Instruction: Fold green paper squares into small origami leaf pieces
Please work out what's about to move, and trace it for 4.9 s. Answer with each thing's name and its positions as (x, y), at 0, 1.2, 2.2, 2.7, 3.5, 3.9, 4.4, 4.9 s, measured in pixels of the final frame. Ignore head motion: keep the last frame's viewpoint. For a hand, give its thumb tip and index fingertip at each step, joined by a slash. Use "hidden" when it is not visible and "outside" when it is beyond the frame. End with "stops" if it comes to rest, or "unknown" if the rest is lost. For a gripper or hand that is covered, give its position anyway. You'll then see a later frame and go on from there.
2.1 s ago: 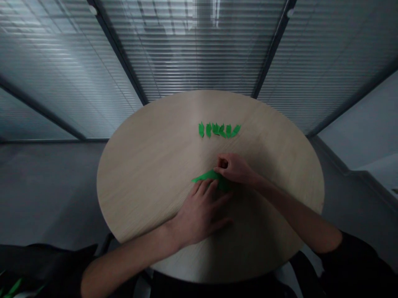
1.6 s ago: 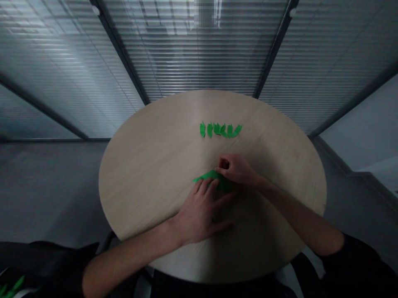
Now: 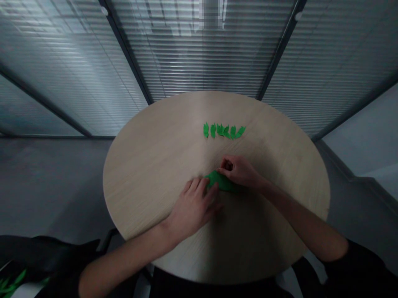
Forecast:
green paper square: (217, 180) (215, 175) (211, 165) (211, 168) (211, 160) (209, 160) (207, 162) (205, 163)
left hand: (222, 206)/(218, 186) (215, 180)/(212, 167) (207, 157)/(203, 168) (209, 161)/(206, 172) (211, 162)/(209, 163) (218, 169)/(220, 174) (217, 167)/(215, 175) (217, 169)/(214, 178)
right hand: (218, 170)/(223, 170) (219, 175)/(219, 174) (217, 173)/(218, 170) (214, 176)/(223, 180) (216, 168)/(224, 174) (215, 168)/(221, 174) (213, 169)/(220, 176) (214, 173)/(217, 176)

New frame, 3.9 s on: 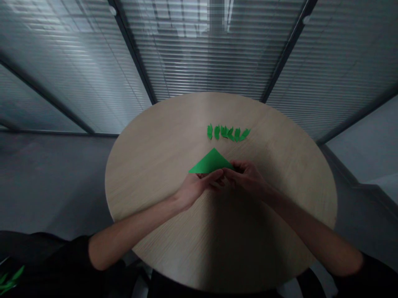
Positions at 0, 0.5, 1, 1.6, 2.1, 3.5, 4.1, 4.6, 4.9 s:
green paper square: (213, 162) (211, 164) (210, 166) (204, 166) (207, 166) (225, 168) (228, 169) stops
left hand: (222, 172)/(224, 177) (221, 170)/(219, 178) (222, 172)/(218, 181) (214, 169)/(213, 185) (217, 170)/(213, 185) (224, 174)/(220, 182) (223, 173)/(218, 181) (214, 169)/(212, 179) (215, 171)/(211, 180)
right hand: (220, 171)/(226, 178) (218, 172)/(224, 179) (219, 176)/(221, 179) (224, 172)/(229, 174) (229, 163)/(232, 171) (227, 161)/(233, 170) (229, 158)/(237, 169) stops

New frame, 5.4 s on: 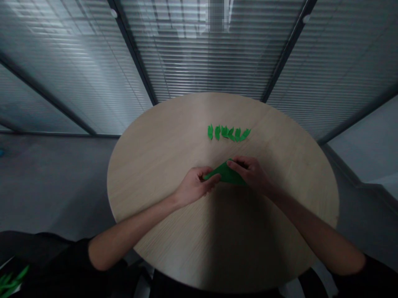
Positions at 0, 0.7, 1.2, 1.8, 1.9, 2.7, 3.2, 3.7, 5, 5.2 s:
green paper square: (226, 173) (225, 179) (222, 180) (224, 181) (224, 181) (224, 181) (224, 181) (224, 182) (222, 178) (222, 177)
left hand: (223, 176)/(215, 185) (213, 174)/(207, 183) (214, 180)/(214, 177) (221, 187)/(224, 181) (221, 187)/(224, 181) (220, 187)/(224, 180) (221, 188)/(225, 181) (220, 187)/(225, 180) (233, 206)/(230, 190) (238, 214)/(233, 190)
right hand: (226, 163)/(233, 172) (225, 166)/(227, 171) (224, 170)/(225, 171) (223, 170)/(224, 170) (223, 170)/(224, 171) (223, 169)/(224, 171) (224, 170)/(224, 170) (224, 170)/(225, 170) (226, 171)/(224, 175) (226, 172)/(224, 175)

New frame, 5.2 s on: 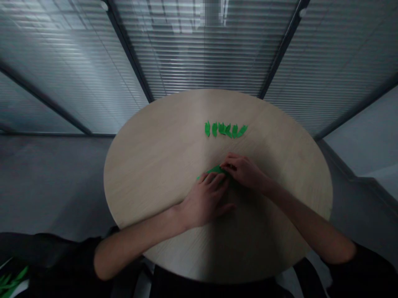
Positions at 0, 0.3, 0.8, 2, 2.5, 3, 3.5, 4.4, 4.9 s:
left hand: (235, 207)/(230, 185) (234, 211)/(232, 188) (237, 216)/(234, 188) (240, 222)/(234, 187) (243, 223)/(236, 187) (244, 224)/(238, 189) (237, 216)/(226, 186) (218, 181)/(213, 169) (214, 175)/(216, 169)
right hand: (224, 167)/(221, 170) (224, 167)/(222, 171) (223, 167)/(222, 172) (223, 166)/(222, 170) (222, 166)/(221, 171) (223, 167)/(221, 171) (223, 166)/(222, 170) (223, 161)/(219, 161) (223, 163)/(221, 170)

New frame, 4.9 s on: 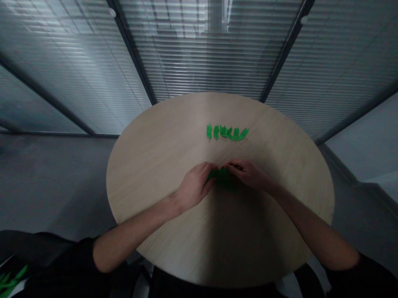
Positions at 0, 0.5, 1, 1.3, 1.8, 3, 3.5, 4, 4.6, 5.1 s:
green paper square: (223, 177) (224, 177) (225, 165) (225, 162) (224, 161) (221, 165) stops
left hand: (215, 178)/(218, 172) (219, 175)/(216, 171) (219, 177)/(217, 167) (220, 180)/(215, 166) (216, 176)/(217, 169) (211, 171)/(216, 170) (213, 173)/(213, 172) (210, 171)/(210, 169) (215, 174)/(216, 173) (215, 173)/(215, 172)
right hand: (224, 167)/(222, 173) (225, 173)/(224, 174) (229, 160)/(231, 163) (230, 155)/(233, 159) (236, 152)/(241, 152) (230, 171)/(223, 165) (232, 174)/(225, 168) (233, 172)/(229, 167) (228, 175)/(225, 171) (224, 174)/(227, 153)

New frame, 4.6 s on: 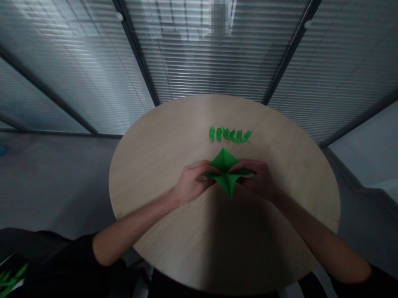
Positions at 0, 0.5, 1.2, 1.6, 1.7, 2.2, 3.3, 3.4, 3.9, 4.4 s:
left hand: (218, 176)/(219, 175) (218, 175)/(217, 175) (218, 177)/(217, 177) (216, 179)/(211, 158) (217, 179)/(212, 160) (217, 180)/(214, 164) stops
right hand: (231, 178)/(228, 174) (227, 177)/(230, 156) (227, 176)/(225, 174) (228, 175)/(226, 175) (228, 177)/(226, 175) (227, 178)/(226, 175) (226, 179)/(227, 178) (225, 178)/(227, 177) (224, 177)/(224, 175) (224, 178)/(223, 175)

